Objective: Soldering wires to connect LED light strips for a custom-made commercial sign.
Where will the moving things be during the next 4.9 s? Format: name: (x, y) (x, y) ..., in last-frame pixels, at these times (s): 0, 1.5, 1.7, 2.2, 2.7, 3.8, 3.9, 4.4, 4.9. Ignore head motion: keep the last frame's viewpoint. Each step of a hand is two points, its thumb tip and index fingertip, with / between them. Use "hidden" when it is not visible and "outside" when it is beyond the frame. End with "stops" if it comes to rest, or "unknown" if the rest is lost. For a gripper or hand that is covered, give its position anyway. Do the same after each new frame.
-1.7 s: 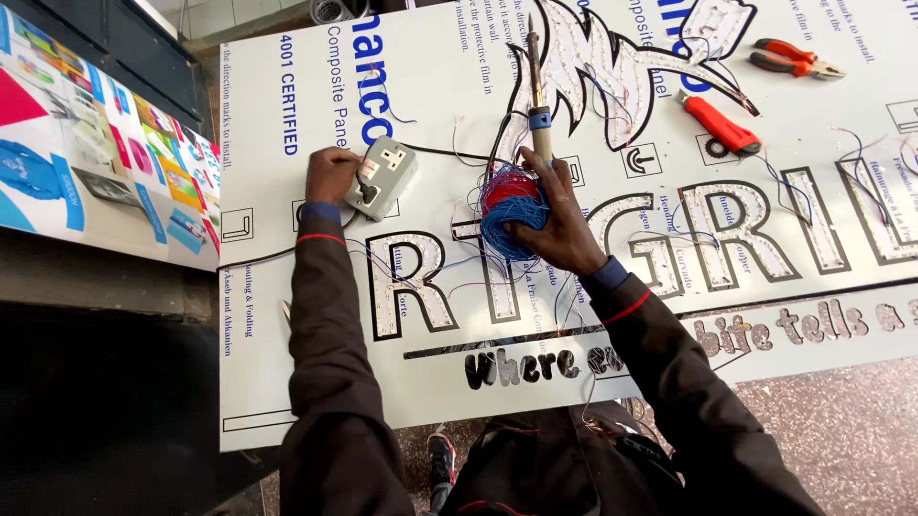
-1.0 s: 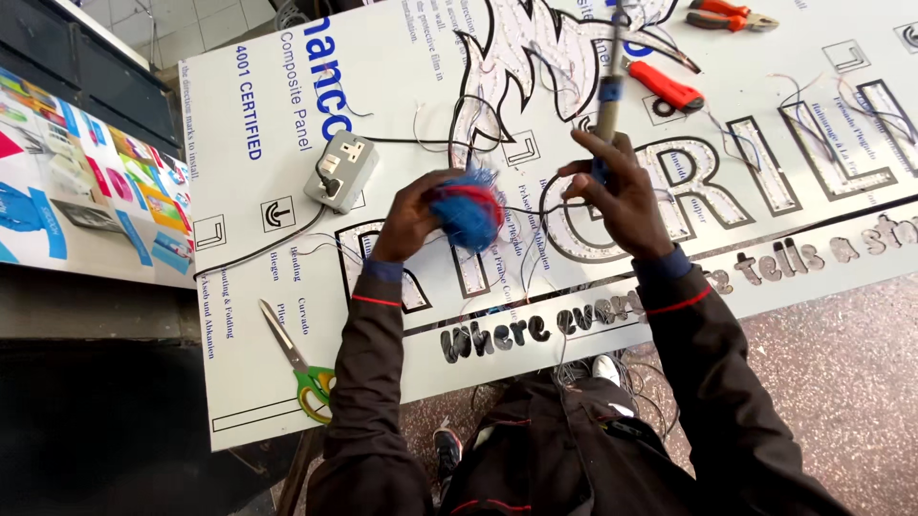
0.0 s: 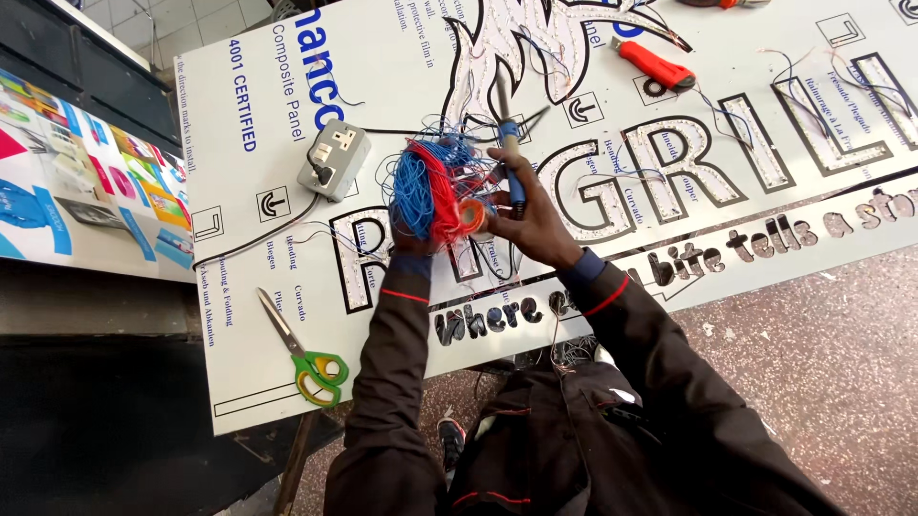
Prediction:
soldering iron with blue collar: (508, 130) (613, 80) (587, 91) (590, 168) (510, 171) (696, 47) (789, 8) (628, 69) (736, 32)
bundle of blue and red wire: (430, 191) (379, 174) (375, 177) (375, 177) (375, 177) (375, 177) (375, 177) (375, 177) (390, 177)
orange and white solder spool: (472, 216) (488, 181) stops
left hand: (412, 172)/(418, 163) (367, 180)/(352, 145) (445, 202)/(442, 173) (456, 150)/(461, 162) (499, 156)/(505, 170) (500, 186)/(504, 179) (468, 174)/(476, 170) (497, 100)/(506, 90) (410, 204)/(393, 138)
right hand: (480, 223)/(496, 151) (587, 149)/(573, 117) (579, 154)/(597, 109) (611, 206)/(600, 189) (524, 210)/(514, 191) (677, 66)/(644, 60) (768, 34)/(725, 24) (599, 98)/(587, 81) (683, 63)/(678, 55)

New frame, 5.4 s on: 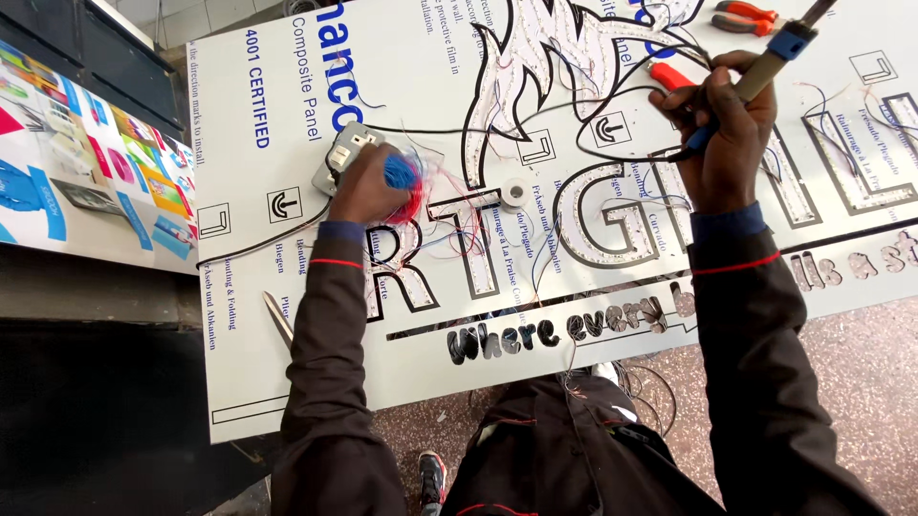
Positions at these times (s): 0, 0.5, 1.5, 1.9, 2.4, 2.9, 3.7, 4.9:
soldering iron with blue collar: (790, 42) (731, 90) (709, 74) (604, 84) (556, 104) (486, 159) (560, 133) (484, 207)
bundle of blue and red wire: (399, 181) (403, 163) (340, 128) (178, 40) (275, 103) (263, 116) stops
grey power socket box: (344, 156) (344, 156) (344, 156) (344, 156) (344, 156) (360, 157) (289, 213) (276, 226)
orange and white solder spool: (514, 193) (514, 193) (514, 193) (514, 193) (514, 193) (514, 193) (514, 193) (449, 226)
left hand: (405, 193)/(397, 158) (408, 166)/(391, 111) (361, 130)/(303, 110) (192, 46)/(142, 47) (288, 112)/(234, 48) (382, 183)/(358, 127) (302, 237)/(295, 177) (464, 245)/(447, 193)
right hand: (716, 71)/(719, 66) (663, 114)/(672, 101) (646, 100)/(655, 93) (566, 103)/(569, 102) (526, 123)/(532, 117) (464, 186)/(470, 178) (501, 149)/(486, 135) (470, 228)/(464, 221)

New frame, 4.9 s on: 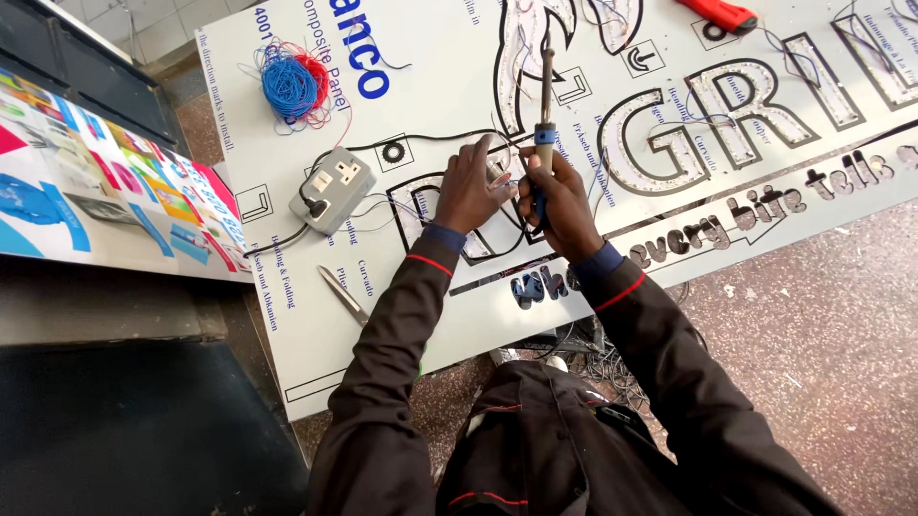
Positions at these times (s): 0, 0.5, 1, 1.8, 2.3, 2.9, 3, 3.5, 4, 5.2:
soldering iron with blue collar: (545, 135) (570, 134) (515, 128) (497, 119) (478, 104) (376, 137) (387, 143) (418, 117) (473, 45) (472, 49)
orange and white solder spool: (496, 172) (381, 135) hidden hidden (325, 69) stops
red utility knife: (719, 10) (719, 10) (719, 10) (719, 10) (719, 10) (719, 10) (719, 10) (681, 15) outside outside
left hand: (514, 189)/(490, 139) (370, 129)/(382, 107) (293, 32)/(293, 6) (369, 82)/(359, 64) (432, 127)/(436, 138) (396, 169)/(396, 175) (398, 176)/(395, 180) (422, 149)/(422, 151) (486, 64)/(479, 85) (486, 65)/(478, 86)
right hand: (534, 157)/(523, 155) (556, 153)/(548, 151) (503, 149)/(497, 147) (490, 140)/(484, 138) (474, 135)/(471, 128) (603, 71)/(610, 46) (652, 42)/(662, 12) (681, 28)/(680, 16) outside outside

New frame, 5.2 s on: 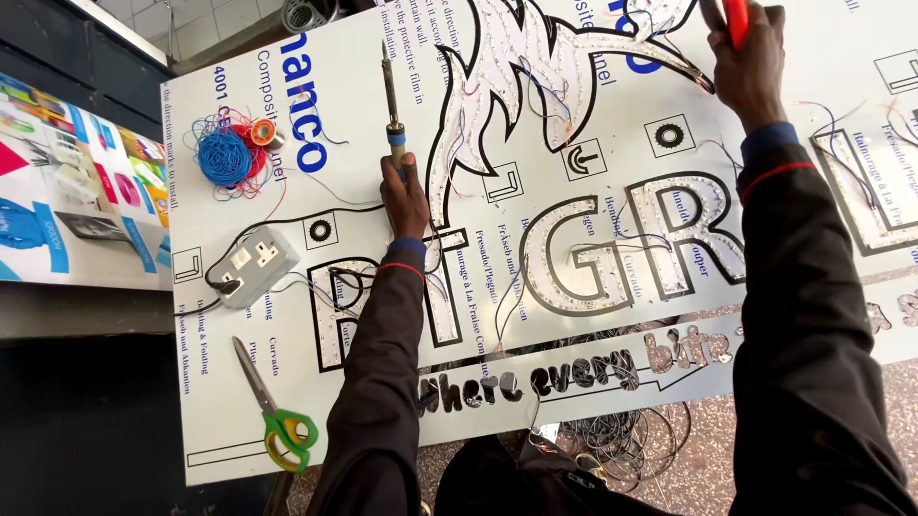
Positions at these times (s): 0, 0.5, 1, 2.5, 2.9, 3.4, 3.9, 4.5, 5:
soldering iron with blue collar: (396, 136) (399, 135) (395, 133) (428, 231) (418, 251) (339, 233) (188, 233) (187, 237) (206, 244)
red utility knife: (736, 20) (609, 147) (559, 223) (440, 293) (411, 310) (389, 283) (370, 187) (362, 158) (351, 171)
orange and black pliers: hidden (584, 135) (538, 209) (438, 254) (388, 277) (373, 273) (358, 192) (346, 158) (330, 164)
left hand: (407, 156)/(405, 170) (408, 157)/(404, 168) (403, 155)/(404, 164) (433, 259)/(436, 234) (409, 281)/(416, 248) (331, 272)/(358, 250) (192, 265)/(218, 268) (190, 272)/(222, 267) (205, 273)/(224, 271)
right hand: (719, 38)/(732, 23) (589, 134)/(578, 123) (534, 214)/(522, 201) (423, 274)/(420, 263) (395, 284)/(396, 275) (368, 267)/(371, 254) (356, 210)/(367, 177) (358, 173)/(370, 132) (331, 219)/(322, 211)

